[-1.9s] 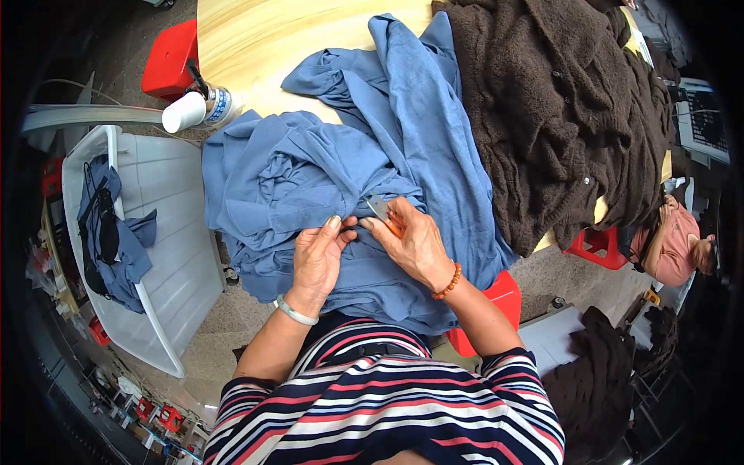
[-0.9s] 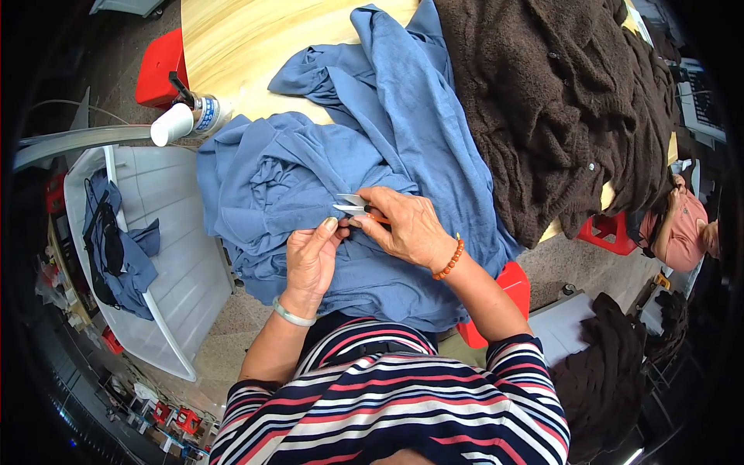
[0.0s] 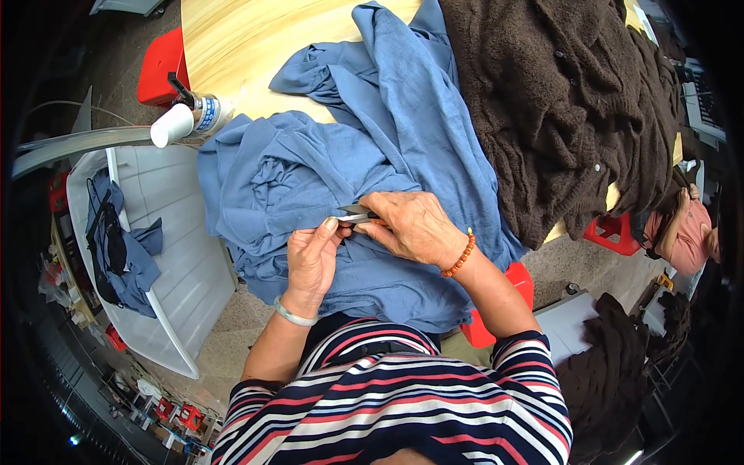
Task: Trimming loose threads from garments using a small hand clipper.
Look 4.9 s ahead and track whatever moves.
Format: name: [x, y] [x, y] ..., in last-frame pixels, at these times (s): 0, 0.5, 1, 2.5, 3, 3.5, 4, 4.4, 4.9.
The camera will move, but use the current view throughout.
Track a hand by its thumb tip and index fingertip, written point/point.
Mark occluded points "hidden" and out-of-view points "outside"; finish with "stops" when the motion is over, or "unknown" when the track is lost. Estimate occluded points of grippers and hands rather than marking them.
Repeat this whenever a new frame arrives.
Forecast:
orange-handled thread clipper: [364, 215] [354, 213] [351, 214] [349, 213] [349, 214] [345, 199] [347, 207] [323, 229] [326, 223]
blue polo shirt: [316, 203] [314, 204] [314, 203] hidden [314, 201] [308, 203] [302, 204] stops
right hand: [367, 227]/[371, 208] [358, 225]/[369, 209] [358, 223]/[369, 212] [360, 224]/[359, 206] [361, 223]/[362, 207] [335, 213]/[344, 194] [341, 222]/[353, 202] [318, 243]/[333, 225] [321, 236]/[333, 223]

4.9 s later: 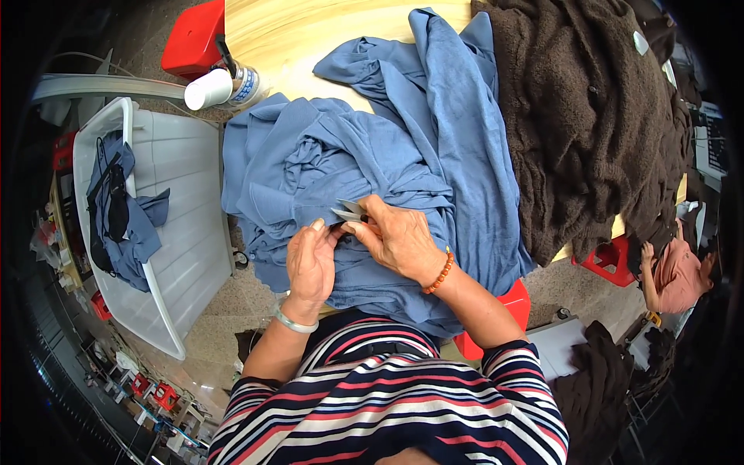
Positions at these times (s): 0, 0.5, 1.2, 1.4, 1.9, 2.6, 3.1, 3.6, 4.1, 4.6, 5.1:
orange-handled thread clipper: [357, 214] [362, 202] [355, 212] [343, 225] [315, 233] [313, 218] [494, 171] [442, 208] [394, 278] [420, 228] [410, 222]
blue polo shirt: [329, 193] [325, 191] [320, 193] [316, 197] [317, 199] [354, 186] [368, 210] [341, 282] stops
blue polo shirt: [467, 133] [467, 133] [467, 133] [467, 133] [467, 133] [467, 133] [467, 133] [460, 141] [395, 203] [386, 202] [364, 200]
left hand: [311, 225]/[325, 233] [315, 221]/[324, 235] [289, 220]/[307, 215] [282, 228]/[303, 221] [286, 237]/[305, 235] [239, 237]/[236, 216] [291, 161]/[287, 144] [419, 57]/[389, 32] [233, 182]/[224, 170] [330, 160]/[324, 115] [248, 221]/[251, 213]
right hand: [351, 226]/[364, 215] [349, 217]/[362, 199] [345, 227]/[358, 207] [334, 238]/[345, 216] [314, 245]/[326, 232] [316, 226]/[325, 208] [473, 174]/[495, 158] [445, 211]/[449, 195] [404, 277]/[409, 267] [421, 235]/[414, 217] [417, 226]/[414, 213]

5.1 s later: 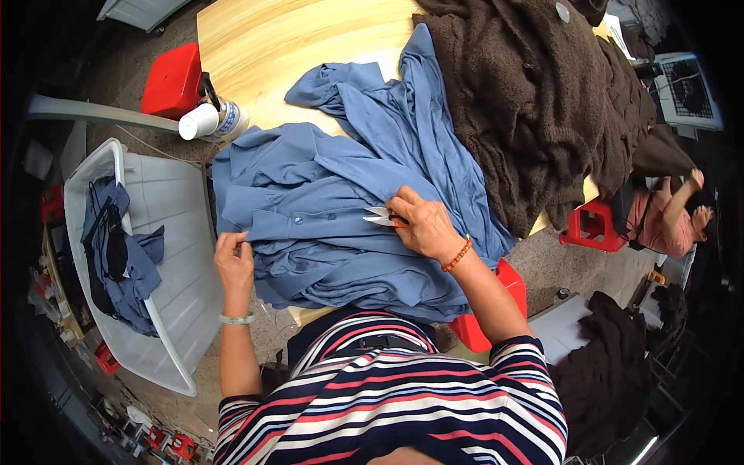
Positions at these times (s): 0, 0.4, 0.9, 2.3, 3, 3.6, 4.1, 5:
orange-handled thread clipper: [387, 217] [374, 209] [381, 240] [380, 236] [376, 235] [375, 235] [388, 215] [355, 255]
blue polo shirt: [343, 203] [340, 203] [342, 205] [365, 204] [366, 204] [365, 204] [359, 208] [352, 216]
left hand: [243, 242]/[245, 235] [245, 245]/[245, 238] [361, 227]/[373, 231] [352, 235]/[358, 223] [352, 237]/[355, 223] [352, 237]/[356, 223] [360, 239]/[361, 228] [319, 248]/[337, 245]
right hand: [394, 220]/[389, 209] [380, 214]/[375, 201] [395, 236]/[383, 225] [379, 245]/[393, 242] [376, 244]/[390, 243] [376, 244]/[392, 243] [374, 224]/[384, 226] [352, 269]/[362, 253]

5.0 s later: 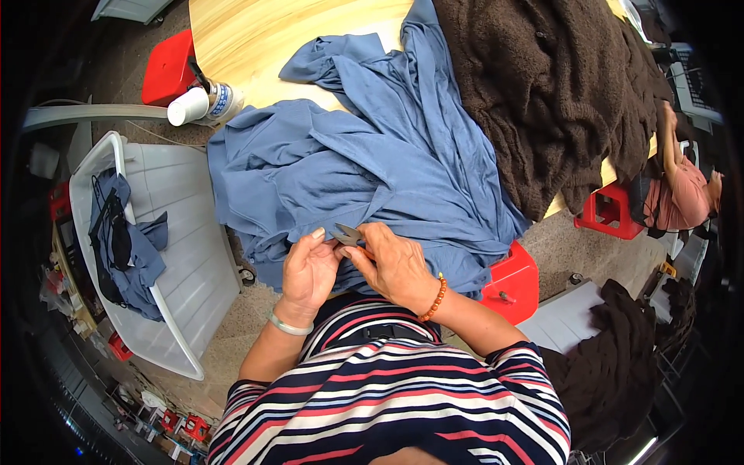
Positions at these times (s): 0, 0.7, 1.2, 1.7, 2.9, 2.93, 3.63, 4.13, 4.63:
orange-handled thread clipper: [353, 237] [349, 230] [347, 229] [348, 229] [337, 228] [331, 229] [323, 218] [324, 216] [329, 209]
blue polo shirt: [349, 195] [350, 195] [350, 194] [349, 194] [337, 188] [337, 187] [336, 185] [334, 184] [341, 181]
left hand: [315, 230]/[334, 227] [313, 230]/[332, 225] [312, 230]/[334, 220] [314, 229]/[334, 223] [288, 223]/[296, 215] [288, 224]/[297, 215] [293, 227]/[300, 215] [294, 228]/[300, 215] [275, 239]/[281, 228]
right hand: [350, 252]/[361, 234] [349, 242]/[361, 233] [348, 240]/[362, 235] [347, 240]/[361, 230] [334, 241]/[345, 219] [330, 243]/[340, 221] [324, 231]/[335, 221] [324, 227]/[336, 220] [328, 223]/[342, 212]

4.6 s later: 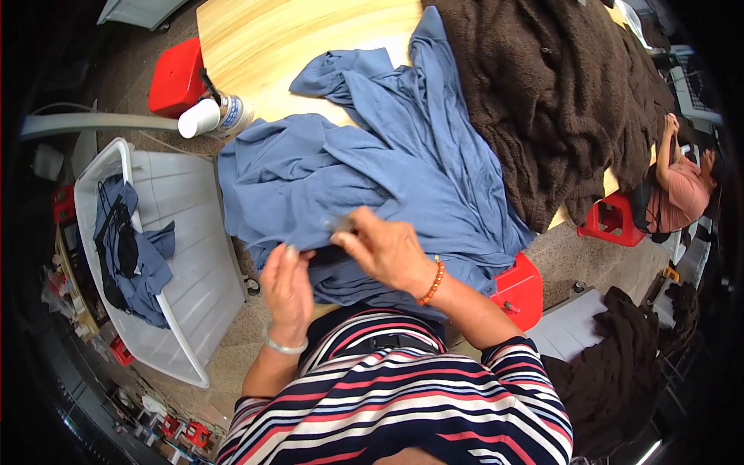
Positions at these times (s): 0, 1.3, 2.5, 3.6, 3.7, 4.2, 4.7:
orange-handled thread clipper: [342, 224] [432, 166] [384, 192] [399, 224] [398, 223] [400, 239] [400, 233]
blue polo shirt: [355, 198] [407, 280] stops
blue polo shirt: [439, 95] [449, 124] [380, 205] [372, 195] [371, 195] [386, 194] [387, 196]
left hand: [288, 253]/[294, 241] [410, 88]/[384, 63] [317, 217]/[314, 190] [360, 273]/[368, 263] [365, 260]/[382, 256] [363, 232]/[370, 231] [356, 233]/[358, 226]
right hand: [341, 238]/[355, 227] [440, 178]/[442, 165] [392, 199]/[382, 183] [408, 224]/[404, 214] [407, 223]/[403, 213] [408, 237]/[401, 225] [397, 249]/[405, 225]

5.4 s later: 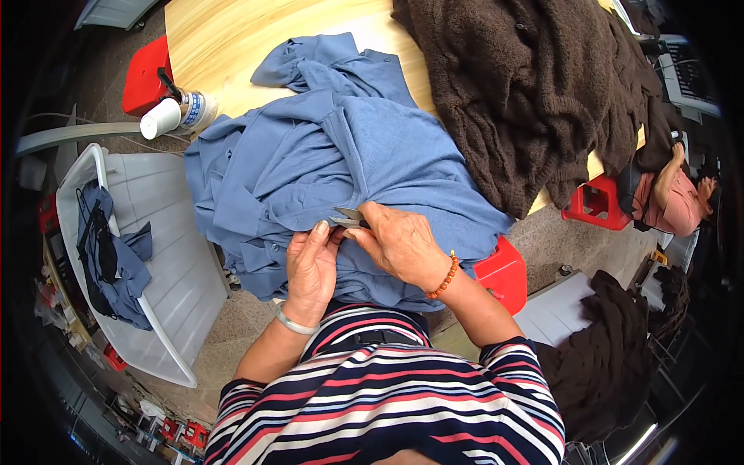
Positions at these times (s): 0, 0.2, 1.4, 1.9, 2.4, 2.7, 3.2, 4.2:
orange-handled thread clipper: [353, 220] [352, 220] [358, 205] [350, 226] [335, 240] [323, 240] stops
left hand: [321, 225]/[323, 214] [321, 225]/[323, 215] [319, 223]/[324, 214] [292, 227]/[300, 224] [292, 245]/[291, 233] [295, 245]/[293, 232] stops
right hand: [353, 234]/[369, 222] [352, 232]/[369, 223] [349, 219]/[359, 197] [355, 236]/[353, 216] [331, 255]/[337, 228] [319, 256]/[330, 235] [317, 252]/[329, 233] [316, 249]/[332, 237]

